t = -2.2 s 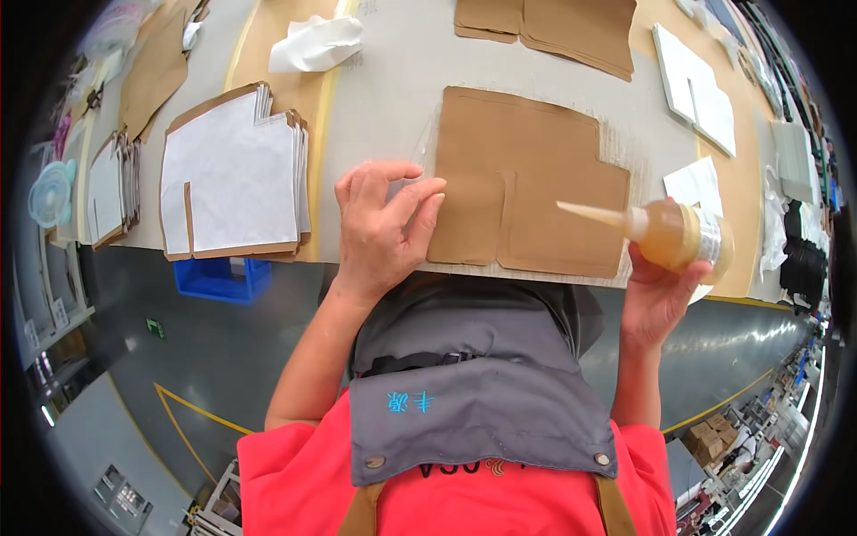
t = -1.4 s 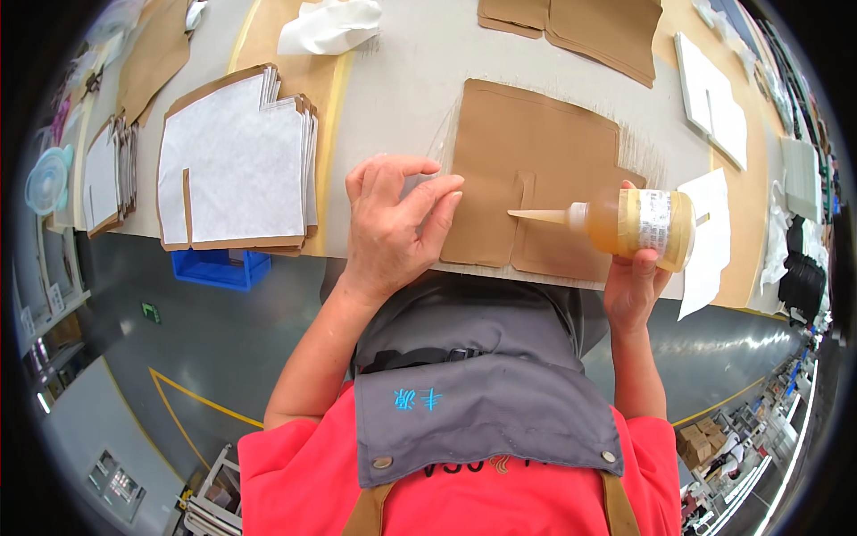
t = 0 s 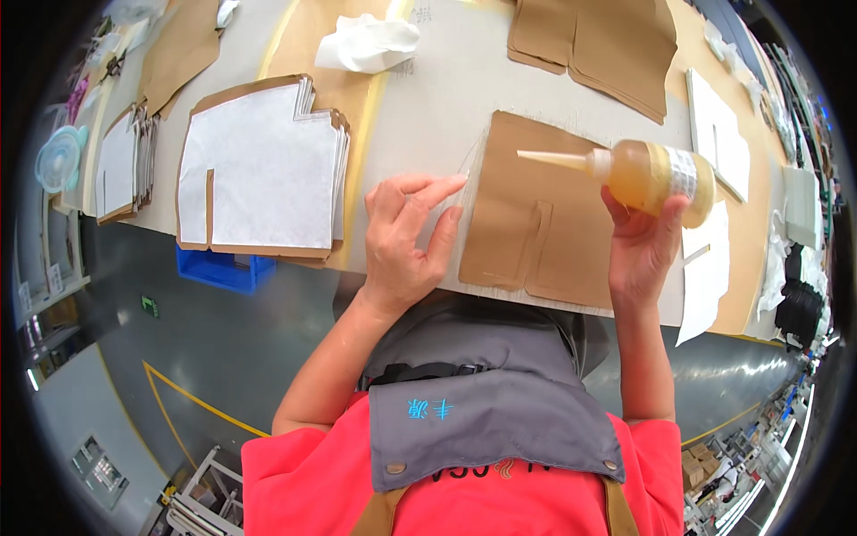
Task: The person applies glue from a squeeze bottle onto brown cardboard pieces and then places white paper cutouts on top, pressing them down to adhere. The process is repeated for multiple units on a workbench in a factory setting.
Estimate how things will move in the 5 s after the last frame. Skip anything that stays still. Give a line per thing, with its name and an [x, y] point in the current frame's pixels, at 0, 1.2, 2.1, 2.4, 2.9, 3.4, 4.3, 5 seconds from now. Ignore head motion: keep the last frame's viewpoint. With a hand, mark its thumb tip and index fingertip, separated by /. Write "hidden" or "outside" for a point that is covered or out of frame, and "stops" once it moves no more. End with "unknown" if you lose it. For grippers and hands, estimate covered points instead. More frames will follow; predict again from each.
glue squeeze bottle: [649, 178] [605, 205] [645, 284] [772, 276] [751, 276] stops
white paper cutout: [704, 268] [704, 268] [704, 268] [704, 268] [704, 268] [703, 272] [764, 357] [778, 392]
left hand: [451, 209]/[459, 182] [455, 210]/[465, 186] [452, 202]/[463, 182] [432, 200]/[440, 176] [424, 201]/[432, 177] [436, 196]/[444, 174] [710, 321]/[740, 286] [745, 344]/[750, 322]
right hand: [684, 203]/[655, 158] [632, 224]/[620, 174] [675, 321]/[666, 247] [787, 265]/[777, 256] [718, 217]/[732, 209] [710, 215]/[713, 214] [758, 333]/[762, 325] [766, 345]/[771, 336]

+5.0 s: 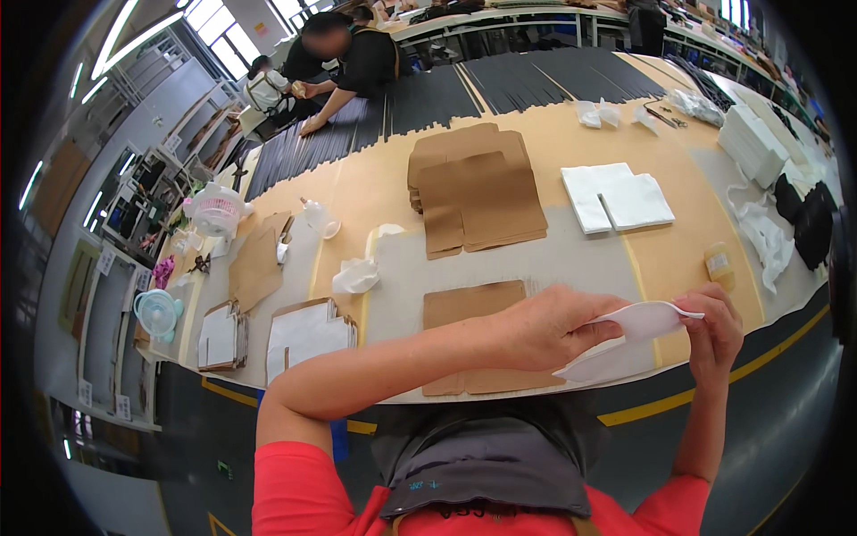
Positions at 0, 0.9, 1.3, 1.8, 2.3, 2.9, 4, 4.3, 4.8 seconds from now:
white paper cutout: [629, 332] [619, 277] [472, 305] [488, 355] [487, 342] stops
left hand: [617, 332]/[633, 313] [585, 281]/[608, 247] [407, 297]/[428, 279] [436, 356]/[443, 339] [439, 340]/[445, 324] unknown
right hand: [680, 311]/[679, 300] [669, 309]/[653, 277] [562, 334]/[551, 318] [557, 357]/[558, 344] [551, 338]/[561, 325] [552, 337]/[562, 322] stops

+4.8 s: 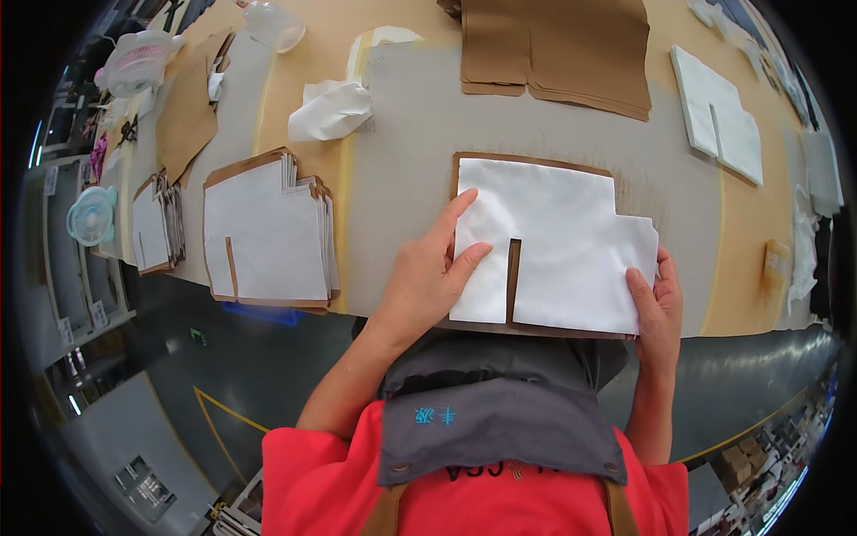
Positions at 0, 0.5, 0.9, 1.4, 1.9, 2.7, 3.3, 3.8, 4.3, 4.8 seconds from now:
left hand: [485, 249]/[467, 198] [480, 260]/[462, 199] [473, 275]/[456, 206] [471, 276]/[459, 206] [467, 273]/[457, 201] [577, 275]/[611, 251] [576, 264]/[615, 245] [442, 270]/[486, 254] [434, 299]/[471, 289] [521, 214]/[523, 161]
right hand: [634, 264]/[640, 240] [631, 265]/[637, 241] [629, 269]/[638, 241] [628, 268]/[639, 240] [628, 270]/[642, 241] [619, 279]/[655, 243] [631, 330]/[618, 314] [614, 345]/[618, 309] [579, 363]/[603, 305] [512, 245]/[542, 171]

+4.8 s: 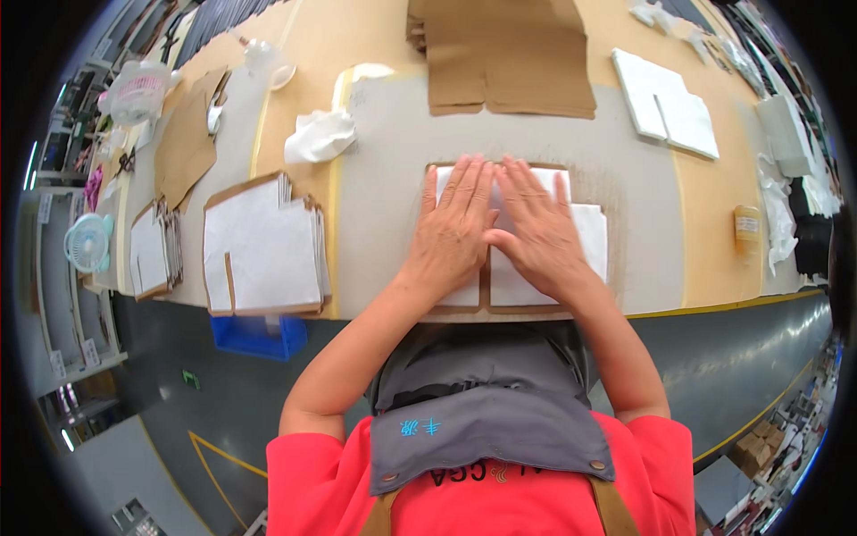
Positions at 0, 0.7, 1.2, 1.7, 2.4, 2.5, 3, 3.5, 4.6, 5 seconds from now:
white paper cutout: [516, 237] [516, 237] [515, 238] [507, 238] [505, 235] [502, 235] [506, 239] [507, 240] [559, 296] [676, 376]
left hand: [490, 216]/[487, 169] [464, 259]/[426, 197] [428, 231]/[406, 189] [435, 215]/[418, 179] [436, 207]/[435, 180] [416, 199]/[420, 175] [417, 202]/[423, 180] [413, 210]/[433, 179] [415, 202]/[447, 185] [394, 202]/[429, 174]
right hand: [485, 241]/[504, 175] [543, 250]/[576, 186] [480, 180]/[482, 179] [483, 181]/[478, 174] [502, 186]/[492, 161] [481, 182]/[476, 168] [466, 180]/[466, 176] [474, 184]/[468, 180] [585, 337]/[580, 343] [762, 407]/[774, 382]

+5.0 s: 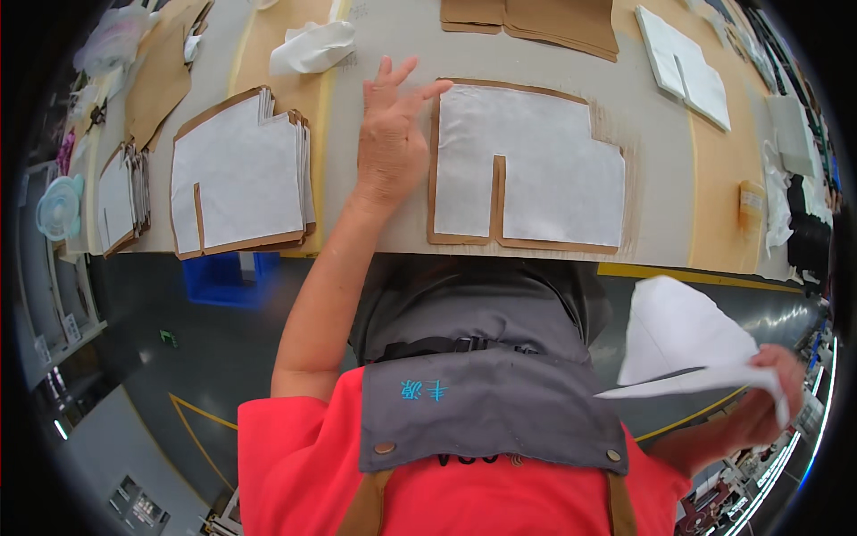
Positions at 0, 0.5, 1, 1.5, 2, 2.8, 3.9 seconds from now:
brown notched cardboard piece: [498, 190] [498, 190] [498, 190] [498, 190] [541, 168] [225, 161] [245, 168]
white paper cutout: [686, 342] [688, 204] [695, 192] stops
white paper cutout: [526, 167] [526, 167] [526, 167] [526, 167] [538, 162] [232, 154] [246, 166]
brown notched cardboard piece: [530, 20] [530, 20] [530, 20] [530, 20] [530, 20] [530, 20] outside
left hand: [402, 116]/[446, 88] [571, 267]/[604, 218] [548, 211]/[567, 152] [496, 137]/[483, 73] [461, 158]/[444, 105] [164, 180]/[164, 157] [410, 7]/[409, 9]
right hand: [772, 388]/[784, 366] [724, 158]/[724, 144] [621, 181]/[637, 120] [586, 107]/[592, 77] [574, 109]/[587, 104] [256, 86]/[273, 79] [491, 4]/[494, 8]

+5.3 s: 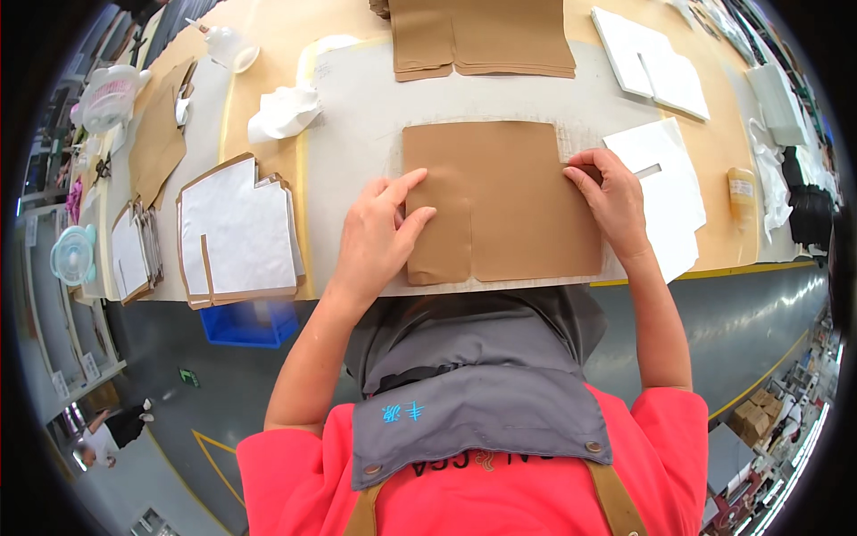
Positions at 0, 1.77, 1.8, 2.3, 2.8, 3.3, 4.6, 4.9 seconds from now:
glue squeeze bottle: [741, 192] [523, 154] [519, 155] [508, 172] [555, 177] [619, 189] [662, 221] [674, 219]
left hand: [424, 216]/[418, 178] [433, 240]/[425, 209] [434, 241]/[425, 209] [436, 244]/[427, 209] [432, 243]/[426, 210] [424, 242]/[419, 212] [414, 239]/[413, 210] [412, 236]/[412, 209]
right hand: [573, 171]/[578, 163] [497, 207]/[554, 108] [488, 214]/[544, 111] [471, 238]/[520, 136] [521, 241]/[587, 153] [579, 231]/[649, 173] [650, 246]/[699, 210] [668, 245]/[709, 214]

